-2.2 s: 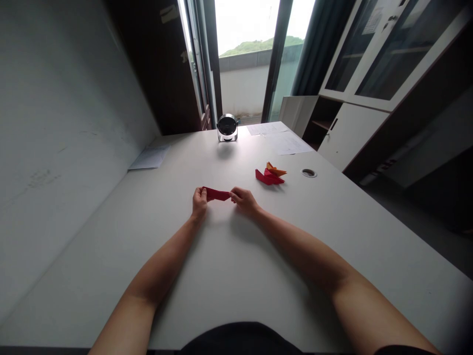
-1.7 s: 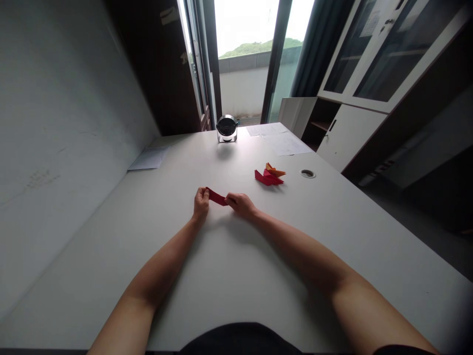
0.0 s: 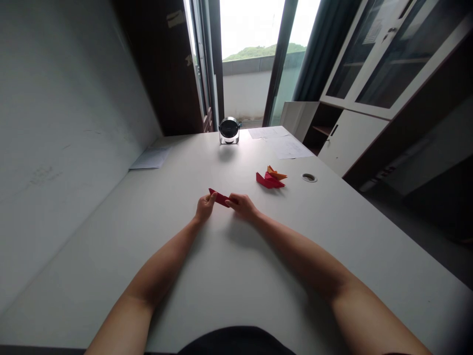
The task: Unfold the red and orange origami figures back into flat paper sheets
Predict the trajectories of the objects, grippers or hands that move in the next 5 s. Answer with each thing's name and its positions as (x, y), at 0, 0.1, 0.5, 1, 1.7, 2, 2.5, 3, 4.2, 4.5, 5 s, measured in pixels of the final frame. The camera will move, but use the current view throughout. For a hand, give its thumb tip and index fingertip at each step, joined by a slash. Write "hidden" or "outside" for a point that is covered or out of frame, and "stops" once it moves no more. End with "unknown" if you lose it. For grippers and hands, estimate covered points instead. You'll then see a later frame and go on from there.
red origami paper: (220, 198) (221, 198) (219, 196) (219, 194) (260, 177) (255, 179) (255, 179) (255, 179) (255, 179) (255, 179) (251, 175)
right hand: (227, 203)/(232, 206) (227, 204)/(231, 206) (227, 202)/(231, 206) (232, 194)/(234, 201) (261, 181)/(263, 186) (247, 187)/(248, 191) (229, 209)/(227, 195) (228, 212)/(226, 195) (228, 210)/(226, 197) (228, 210)/(226, 198) (252, 181)/(251, 178)

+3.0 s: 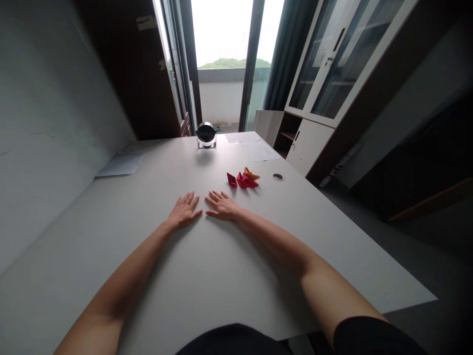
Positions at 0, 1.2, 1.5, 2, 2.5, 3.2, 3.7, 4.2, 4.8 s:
red origami paper: (232, 180) (232, 180) (232, 180) (229, 177) (230, 175) (225, 175) (207, 193) (204, 198) (199, 201)
left hand: (201, 211)/(199, 197) (201, 214)/(199, 200) (199, 216)/(197, 202) (196, 207)/(191, 194) (183, 194)/(182, 189) (180, 193)/(181, 195) (188, 196)/(189, 197) (197, 199)/(198, 194) (189, 193)/(191, 195)
right hand: (207, 213)/(205, 197) (207, 212)/(205, 199) (208, 212)/(205, 200) (229, 182)/(228, 179) (231, 177)/(233, 176) (228, 175)/(229, 176) (213, 188)/(210, 188) (208, 195)/(208, 194) (205, 200)/(203, 202)

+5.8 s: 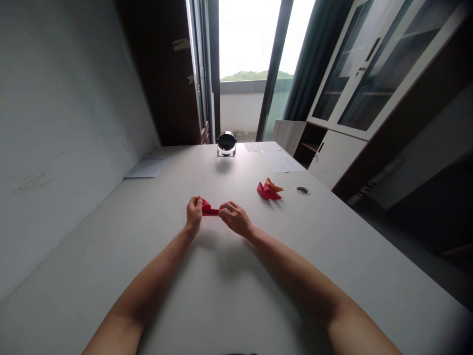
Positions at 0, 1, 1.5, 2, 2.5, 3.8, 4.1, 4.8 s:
red origami paper: (209, 209) (207, 215) (206, 211) (219, 216) (224, 223) (216, 202) (213, 202) (223, 201)
left hand: (202, 199)/(202, 202) (200, 199)/(199, 202) (195, 199)/(195, 201) (216, 206)/(215, 207) (225, 218)/(225, 221) (216, 205)/(217, 206) (211, 202)/(211, 206) (222, 213)/(222, 215)
right hand: (221, 215)/(219, 217) (224, 218)/(222, 222) (225, 212)/(221, 214) (228, 207)/(227, 209) (236, 200)/(232, 202) (236, 201)/(234, 204) (232, 206)/(230, 206) (224, 207)/(222, 201)

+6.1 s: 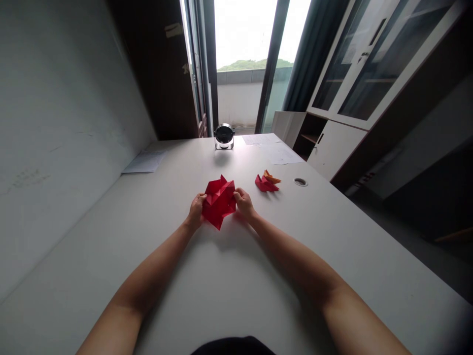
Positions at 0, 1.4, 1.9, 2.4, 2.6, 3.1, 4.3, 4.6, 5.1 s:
red origami paper: (219, 202) (216, 199) (217, 199) (218, 194) (216, 198) (214, 207) (176, 195) stops
red origami paper: (261, 184) (261, 184) (261, 184) (261, 184) (261, 184) (261, 184) (253, 181) (224, 193) (219, 200)
left hand: (207, 195)/(206, 197) (207, 195)/(205, 195) (210, 197)/(209, 197) (196, 192)/(194, 195) (192, 191)/(190, 194) (208, 201)/(207, 197) (200, 201)/(205, 198) (206, 199)/(210, 195) (210, 202)/(211, 203)
right hand: (234, 194)/(234, 197) (233, 192)/(229, 193) (228, 196)/(229, 198) (246, 189)/(245, 192) (244, 188)/(244, 192) (233, 195)/(234, 199) (258, 188)/(256, 186) (235, 196)/(232, 196) (228, 201)/(225, 202)

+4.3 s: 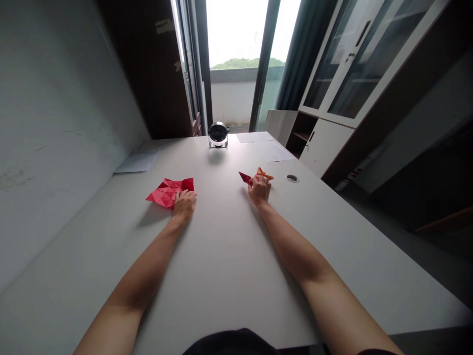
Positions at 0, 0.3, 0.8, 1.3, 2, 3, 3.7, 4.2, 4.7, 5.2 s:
red origami paper: (246, 178) (218, 190) (213, 198) (213, 200) (212, 201) (207, 208) (212, 197) (207, 195) (211, 189) (209, 189)
left hand: (194, 200)/(199, 196) (201, 197)/(204, 193) (205, 200)/(206, 201) (207, 202)/(208, 204) (205, 195)/(205, 198) (199, 193)/(200, 197) (213, 200)/(203, 185) (202, 200)/(200, 197) (208, 197)/(209, 197) (200, 192)/(204, 195)
right hand: (251, 185)/(250, 183) (229, 193)/(226, 194) (222, 198)/(219, 199) (222, 199)/(219, 200) (221, 203)/(218, 199) (217, 208)/(218, 209) (222, 200)/(224, 202) (226, 196)/(226, 199) (228, 191)/(229, 195) (227, 192)/(228, 195)

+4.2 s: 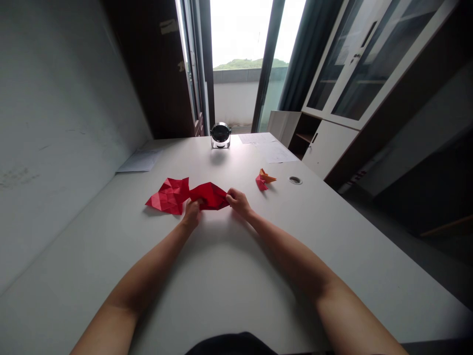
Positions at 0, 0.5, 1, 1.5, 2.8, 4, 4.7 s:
red origami paper: (209, 196) (213, 190) (211, 189) (206, 191) (208, 191) (207, 191) (199, 191)
right hand: (228, 197)/(228, 200) (231, 192)/(231, 196) (229, 193)/(230, 196) (218, 204)/(215, 200) (218, 204)/(216, 202) (217, 205)/(215, 206) (213, 209)/(211, 211)

